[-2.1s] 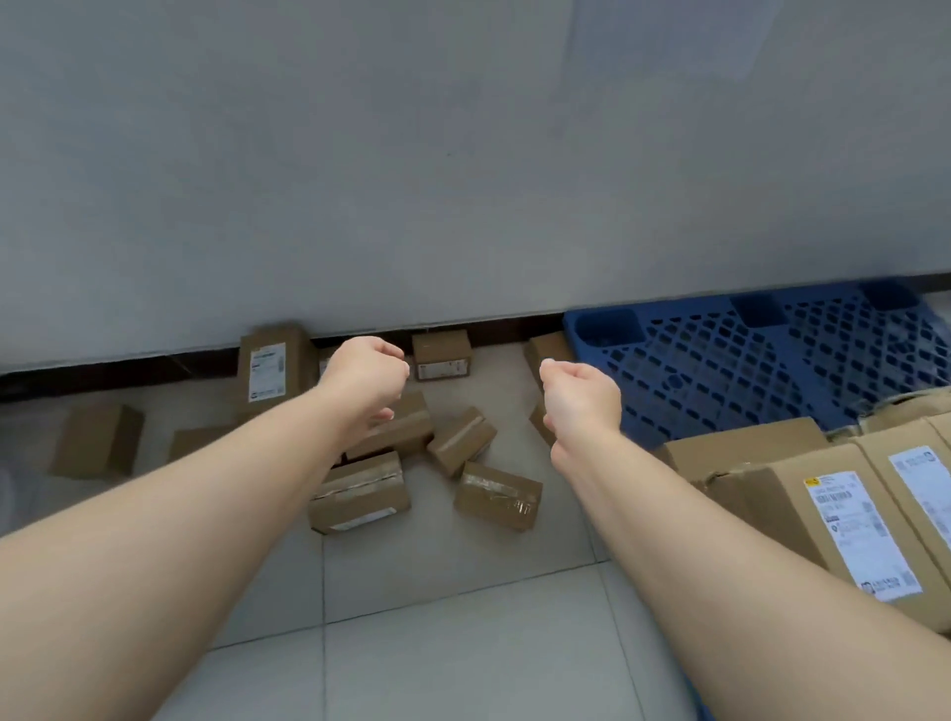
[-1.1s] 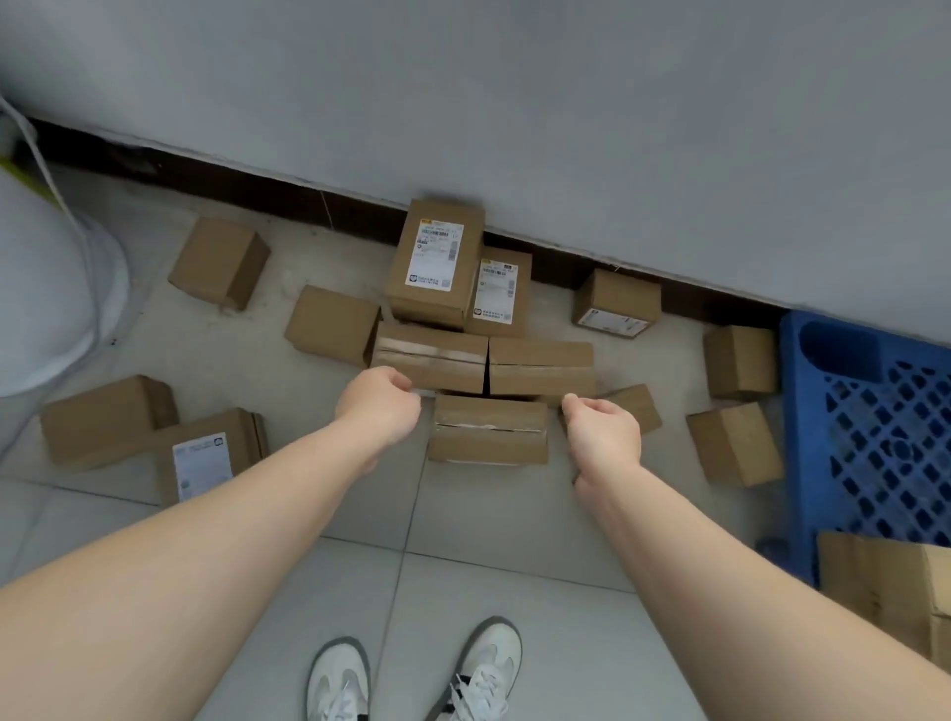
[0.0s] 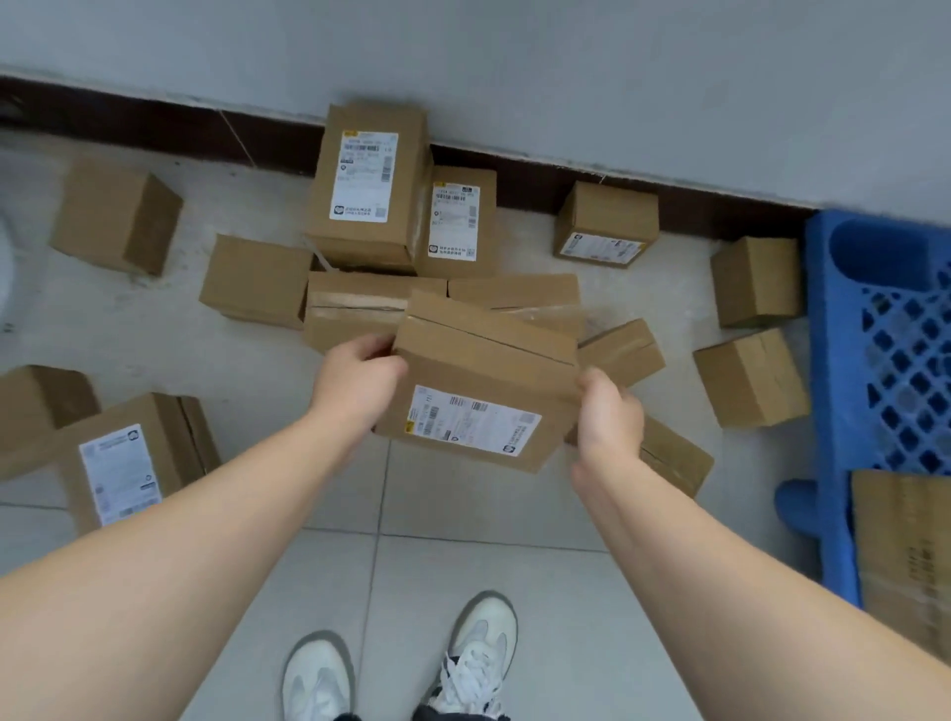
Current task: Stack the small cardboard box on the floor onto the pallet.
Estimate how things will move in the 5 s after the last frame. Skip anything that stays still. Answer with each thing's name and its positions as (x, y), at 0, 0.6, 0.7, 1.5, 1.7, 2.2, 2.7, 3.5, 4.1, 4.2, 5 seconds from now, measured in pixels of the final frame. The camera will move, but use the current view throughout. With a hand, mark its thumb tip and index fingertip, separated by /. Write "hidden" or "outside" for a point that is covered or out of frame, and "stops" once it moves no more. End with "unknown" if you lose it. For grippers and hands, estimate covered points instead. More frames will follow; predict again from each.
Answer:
taped cardboard box with white shipping label: (483, 384) outside outside hidden hidden outside outside outside stops
left hand: (399, 373)/(421, 342) outside unknown
right hand: (582, 378)/(587, 378) outside unknown

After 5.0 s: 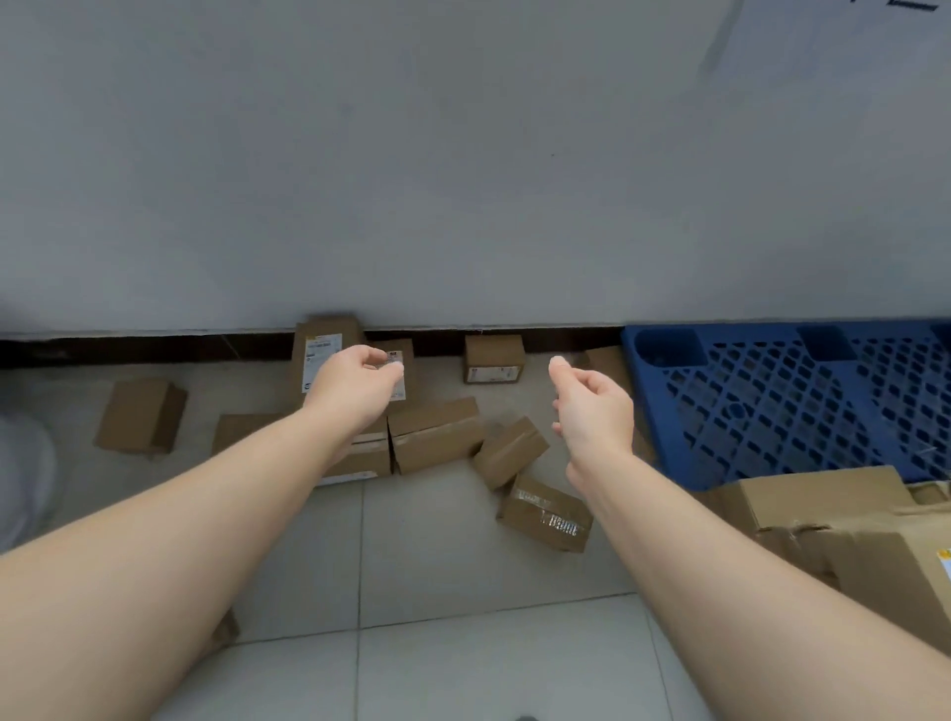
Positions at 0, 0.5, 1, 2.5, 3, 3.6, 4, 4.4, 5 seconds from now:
taped cardboard box with white shipping label: (437, 433) (437, 433) (437, 433) (477, 393) (597, 311) (862, 391) outside outside outside
left hand: (394, 358)/(388, 351) (372, 361)/(362, 361) (401, 400)/(400, 404) (426, 370)/(431, 375) (532, 279)/(546, 278) (762, 322)/(789, 318) outside outside outside
right hand: (560, 359)/(556, 372) (494, 343)/(501, 357) (481, 377)/(485, 389) (531, 373)/(534, 393) (667, 344)/(659, 348) outside outside outside outside

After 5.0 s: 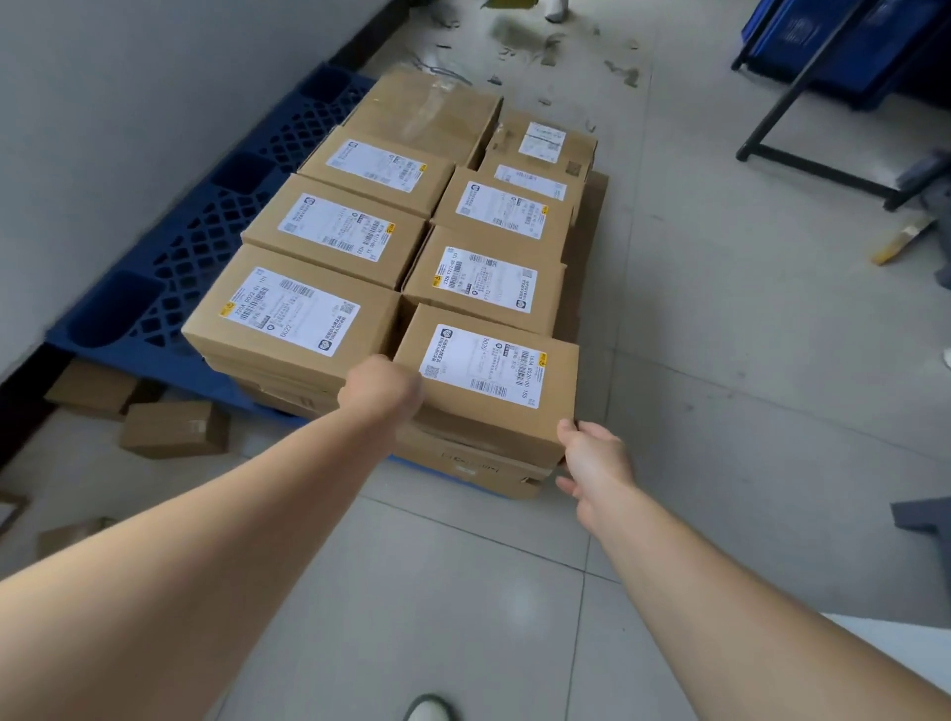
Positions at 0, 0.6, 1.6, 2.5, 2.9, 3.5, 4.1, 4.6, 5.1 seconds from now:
taped cardboard box with white shipping label: (484, 381) (472, 375) (467, 367) stops
left hand: (385, 387)/(399, 386) (391, 388)/(400, 357) (365, 407)/(367, 383) (181, 391)/(185, 373) outside outside outside outside outside
right hand: (564, 426)/(556, 427) (539, 446)/(542, 415) (528, 407)/(539, 394) (326, 325)/(334, 300) outside/(15, 343) outside outside outside outside

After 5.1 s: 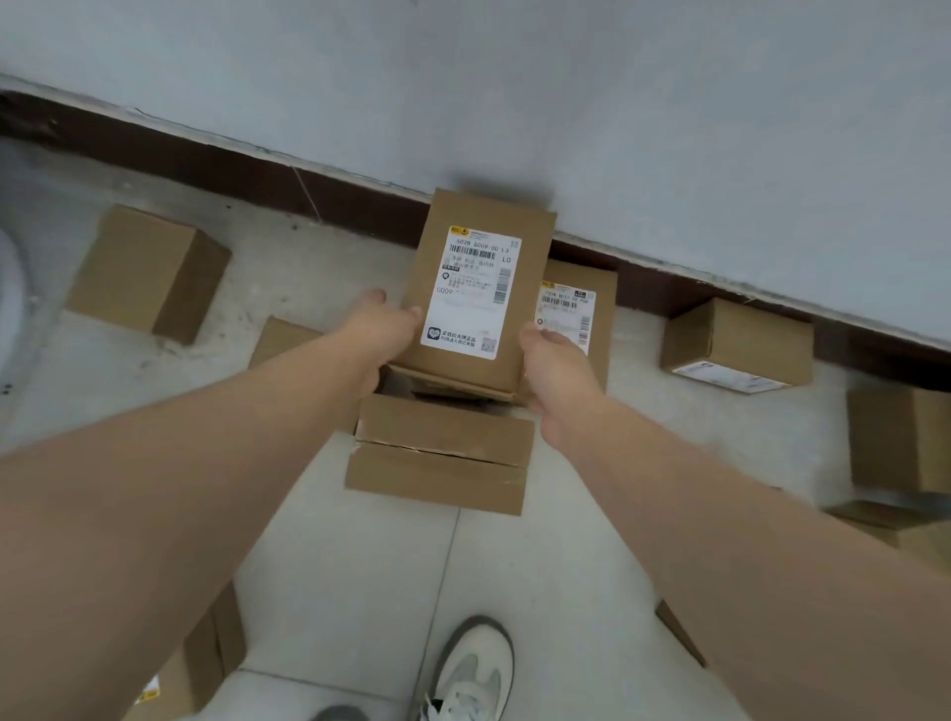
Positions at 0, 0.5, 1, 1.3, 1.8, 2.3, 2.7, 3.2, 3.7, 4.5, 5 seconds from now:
cardboard box with white and yellow label: (473, 294) (545, 249) hidden hidden hidden hidden hidden hidden hidden hidden hidden
left hand: (416, 302)/(387, 290) (485, 246)/(453, 230) unknown
right hand: (525, 329)/(530, 335) (612, 296)/(609, 281) unknown

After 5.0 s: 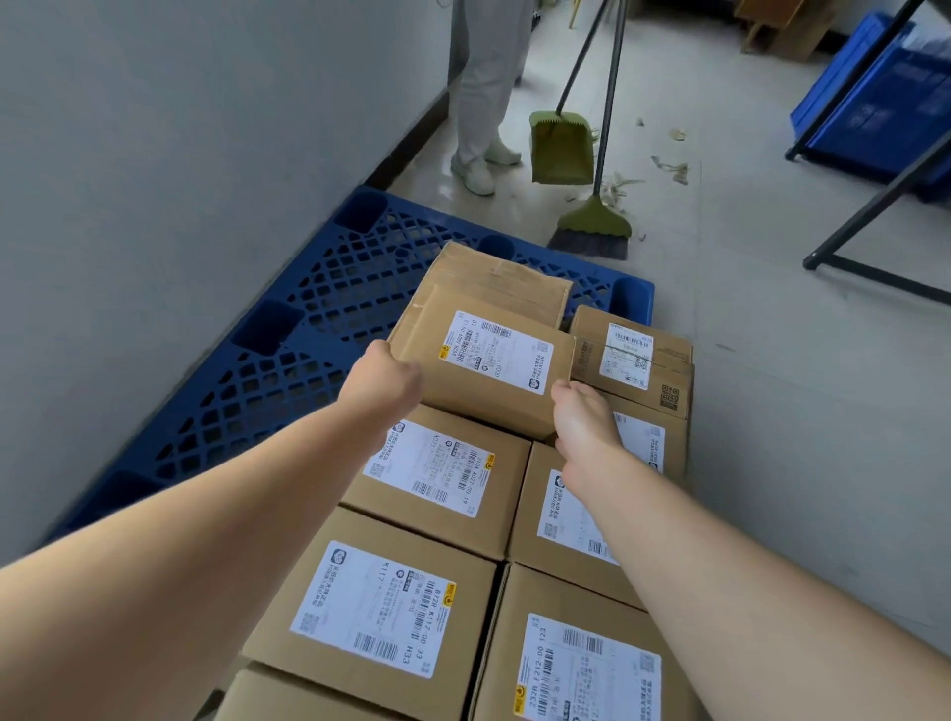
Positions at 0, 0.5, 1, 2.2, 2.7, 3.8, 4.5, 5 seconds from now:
left hand: (403, 358)/(385, 341) (299, 403)/(290, 387) outside unknown
right hand: (560, 382)/(571, 380) (498, 401)/(492, 395) (127, 504)/(134, 519) unknown

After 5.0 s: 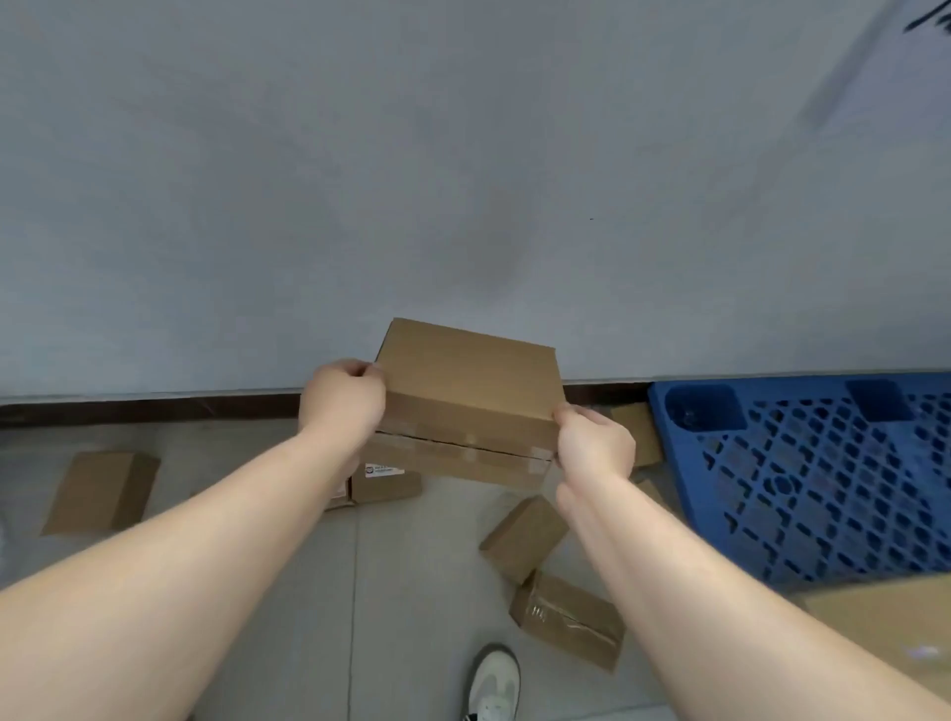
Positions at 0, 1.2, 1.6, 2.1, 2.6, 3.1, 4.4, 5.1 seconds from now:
taped cardboard box with plain brown face: (465, 401) outside outside outside outside outside outside outside
left hand: (371, 362)/(388, 375) outside outside outside outside outside outside outside
right hand: (564, 405)/(566, 401) outside outside unknown

